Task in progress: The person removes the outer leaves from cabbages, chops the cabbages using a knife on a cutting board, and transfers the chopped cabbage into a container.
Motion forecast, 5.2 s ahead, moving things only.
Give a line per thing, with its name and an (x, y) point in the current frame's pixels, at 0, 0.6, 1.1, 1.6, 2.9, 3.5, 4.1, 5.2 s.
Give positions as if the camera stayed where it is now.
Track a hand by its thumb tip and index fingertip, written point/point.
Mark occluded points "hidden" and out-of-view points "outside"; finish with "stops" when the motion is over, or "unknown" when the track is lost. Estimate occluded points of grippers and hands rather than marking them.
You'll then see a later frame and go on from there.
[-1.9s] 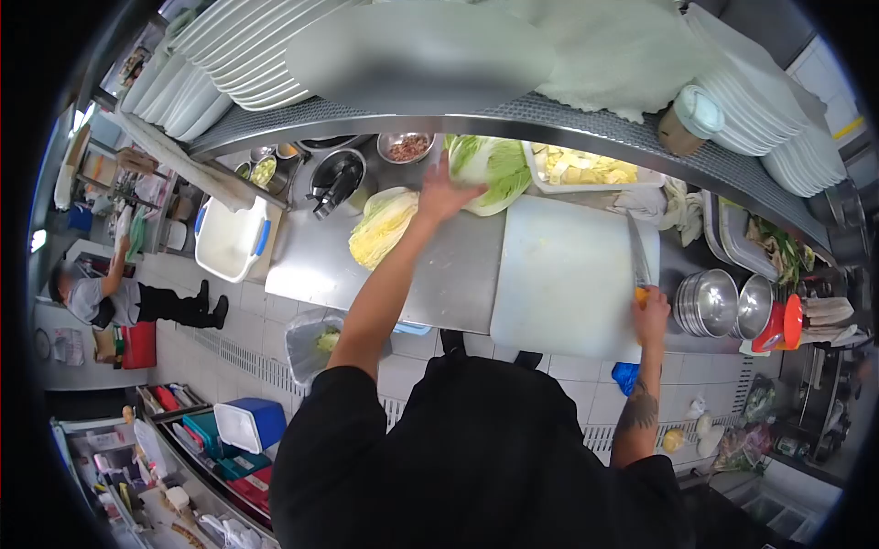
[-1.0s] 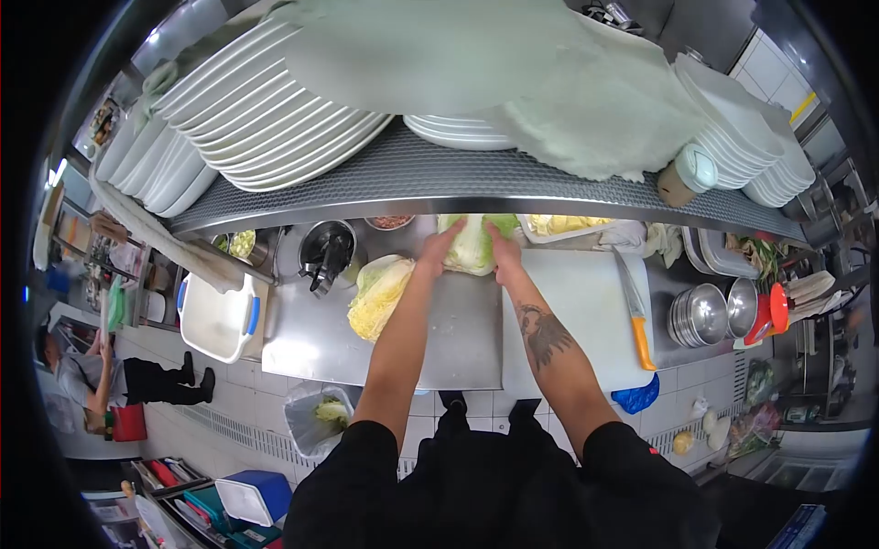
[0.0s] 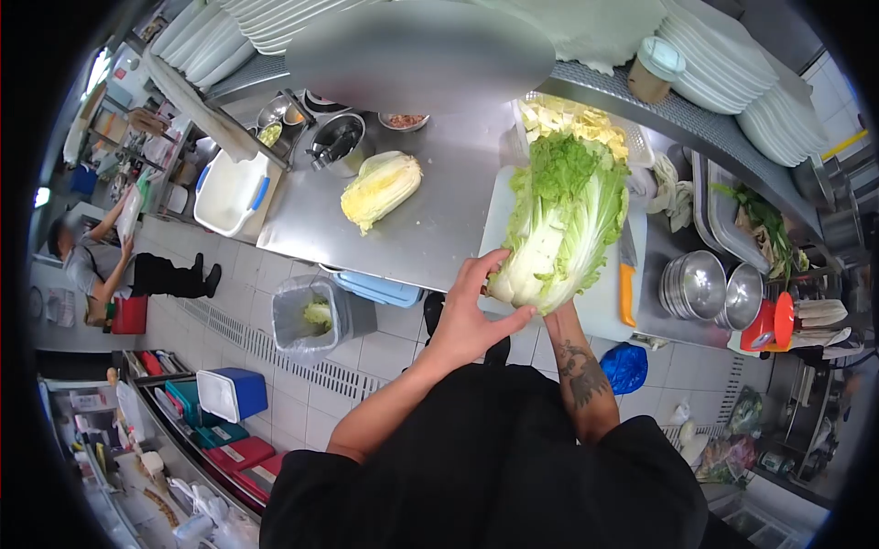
large green napa cabbage: (560, 224) (580, 229) (565, 247) (552, 236) (312, 225) (316, 220) (323, 238) (303, 241)
outer cabbage leaf: hidden (382, 230) (399, 245) (424, 196) (381, 215) hidden hidden hidden
outer cabbage leaf: hidden hidden hidden hidden hidden hidden (431, 200) (382, 226)
left hand: (530, 313)/(507, 255) (479, 280)/(457, 265) (433, 261)/(443, 255) (441, 220)/(434, 195) (291, 267)/(319, 227) (319, 265)/(333, 236) (307, 274)/(331, 241) (287, 270)/(321, 224)
right hand: (568, 243)/(533, 227) (598, 272)/(560, 237) (575, 284)/(530, 246) (583, 280)/(559, 245) (385, 243)/(406, 202) (330, 277)/(345, 247) (434, 208)/(431, 206) (333, 273)/(339, 230)

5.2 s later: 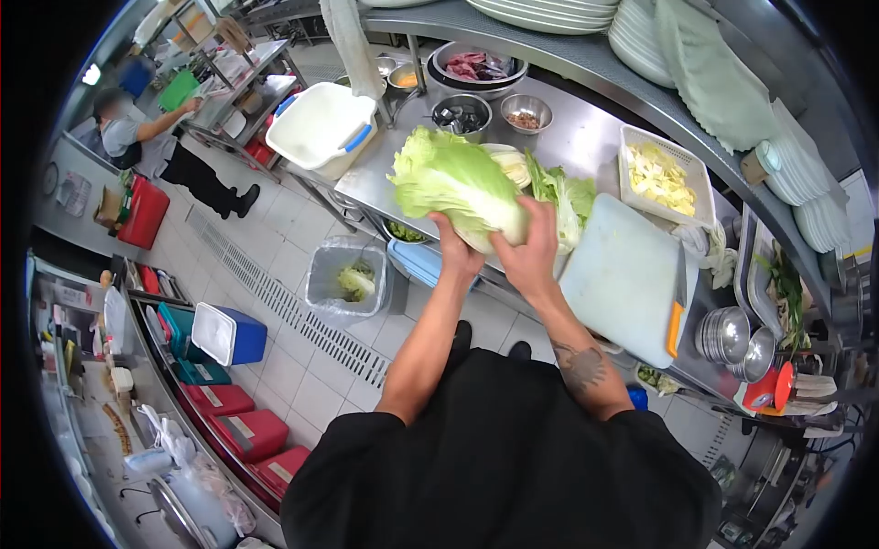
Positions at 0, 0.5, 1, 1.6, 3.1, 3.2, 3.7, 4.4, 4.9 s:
knife with orange handle: (680, 299) (680, 299) (680, 299) (680, 299) (689, 292) (684, 293) (703, 331) (694, 317) (694, 316)
large green napa cabbage: (460, 189) (445, 205) (502, 170) (433, 197) (634, 293) (626, 288) (631, 295) (629, 295) (623, 296)
outer cabbage leaf: hidden (574, 186) (568, 194) (561, 203) stops
left hand: (428, 212)/(464, 183) (396, 226)/(433, 191) (495, 239)/(459, 160) (384, 231)/(432, 180) (654, 316)/(646, 260) (643, 301)/(648, 255) (657, 317)/(676, 284) (675, 309)/(681, 296) (679, 300)/(684, 282)
right hand: (490, 229)/(521, 192) (562, 196)/(551, 197) (557, 207)/(524, 186) (486, 265)/(511, 201) (670, 321)/(686, 313) (669, 318)/(684, 308) (688, 357)/(693, 355) (685, 346)/(686, 341) (685, 341)/(684, 343)

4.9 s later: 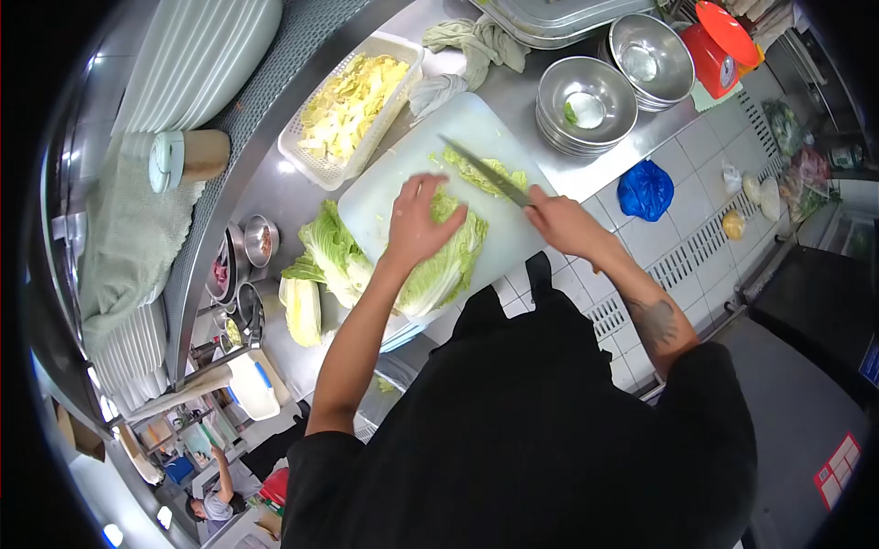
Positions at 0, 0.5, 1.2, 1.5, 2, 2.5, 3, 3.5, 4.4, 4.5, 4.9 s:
knife with orange handle: (500, 183) (549, 207) (365, 374) (391, 338) (443, 266) (449, 258) (437, 230) (453, 210) (412, 247) (413, 246) (439, 241)
leafy cabbage trimmings: (490, 173) (516, 183) (296, 317) (330, 419) hidden hidden hidden hidden hidden hidden hidden
left hand: (458, 209)/(442, 181) (505, 169)/(483, 155) (311, 315)/(291, 308) (312, 414)/(305, 418) (330, 351)/(316, 346) (445, 252)/(439, 225) (445, 252)/(438, 225) (443, 256)/(434, 229) (440, 269)/(428, 233) stops
right hand: (532, 210)/(537, 206) (558, 212)/(562, 224) (378, 359)/(384, 352) (339, 432)/(338, 422) (504, 284)/(512, 271) (523, 278)/(518, 266) (475, 246)/(477, 239) (499, 232)/(498, 222) (478, 264)/(479, 255) (475, 264)/(476, 255) (494, 268)/(491, 258)

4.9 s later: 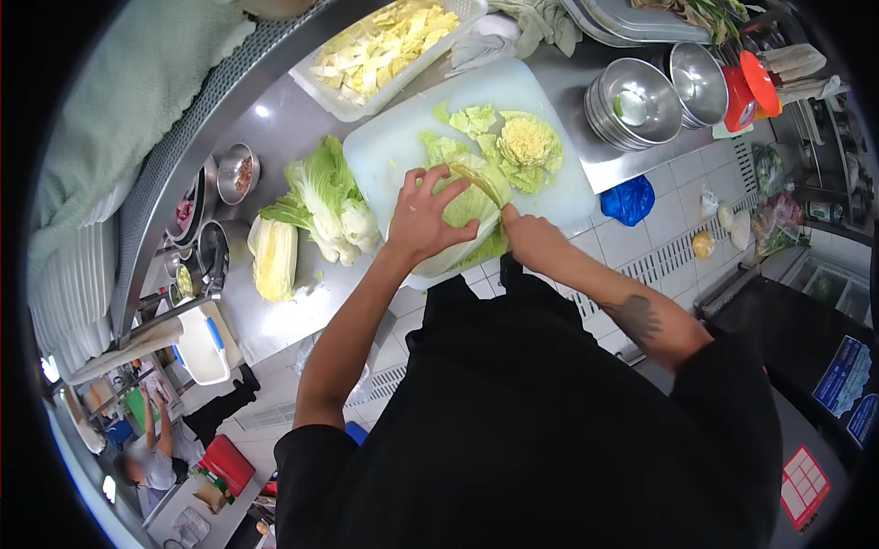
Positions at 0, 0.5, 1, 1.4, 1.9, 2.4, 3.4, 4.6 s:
knife with orange handle: (489, 195) (503, 179) (483, 194) (521, 183) (476, 211) (457, 194) (478, 208) (460, 223)
left hand: (472, 223)/(466, 183) (465, 237)/(456, 198) (464, 236)/(453, 198) (463, 231)/(447, 190) (464, 236)/(453, 197) (464, 234)/(453, 195) (469, 252)/(450, 198) (454, 247)/(441, 212)
right hand: (521, 237)/(518, 226) (532, 210)/(537, 200) (531, 244)/(531, 226) (566, 234)/(566, 220) (524, 255)/(526, 243) (485, 230)/(487, 218) (504, 241)/(514, 235) (502, 268)/(509, 256)

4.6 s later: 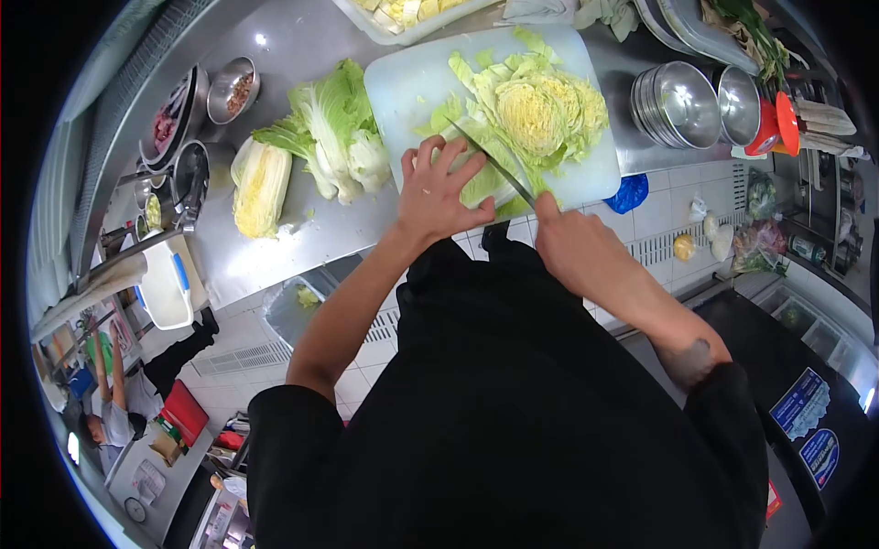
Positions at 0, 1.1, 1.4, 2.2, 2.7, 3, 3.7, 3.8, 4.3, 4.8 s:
knife with orange handle: (508, 176) (501, 170) (503, 175) (507, 163) (502, 179) (463, 143) (490, 166) (499, 175) (490, 149) (489, 191)
large green napa cabbage: (467, 176) (470, 179) (475, 180) (464, 169) (456, 172) (453, 169) (459, 170) (459, 171) (454, 180) (446, 175)
left hand: (486, 201)/(483, 160) (485, 197)/(482, 159) (488, 198)/(483, 159) (474, 202)/(467, 163) (477, 192)/(470, 157) (478, 193)/(472, 158) (476, 191)/(469, 159) (478, 192)/(471, 160) (464, 202)/(455, 170) (456, 187)/(449, 164)
right hand: (546, 233)/(556, 222) (527, 214)/(530, 209) (532, 223)/(534, 218) (551, 215)/(559, 205) (553, 234)/(555, 225) (505, 193)/(507, 185) (527, 211)/(527, 204) (531, 220)/(533, 214) (519, 179)/(526, 171) (541, 248)/(547, 239)

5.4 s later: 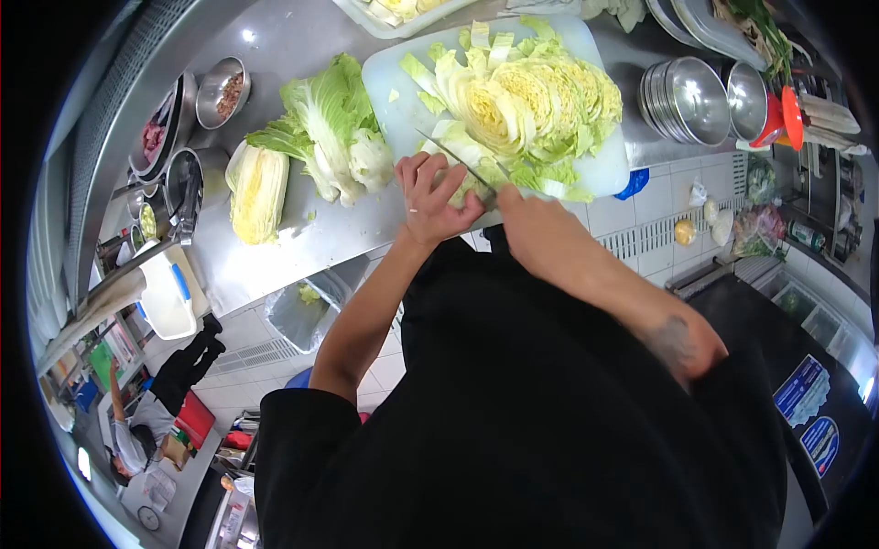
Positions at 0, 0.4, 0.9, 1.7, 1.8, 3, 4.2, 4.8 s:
knife with orange handle: (474, 173) (490, 187) (472, 173) (501, 221) (501, 221) (463, 194) (494, 193) (489, 203)
large green napa cabbage: (450, 176) (452, 178) (454, 181) (442, 185) (442, 186) (437, 187) (426, 202) (406, 194)
left hand: (467, 193)/(463, 172) (467, 188)/(461, 169) (462, 194)/(455, 173) (449, 191)/(447, 183) (450, 191)/(447, 183) (451, 198)/(452, 185) (445, 210)/(404, 206) (421, 198)/(391, 197)
right hand: (511, 217)/(514, 210) (527, 222)/(525, 213) (511, 211)/(510, 204) (552, 270)/(558, 261) (552, 269)/(558, 261) (494, 223)/(496, 216) (530, 214)/(532, 205) (525, 245)/(535, 239)

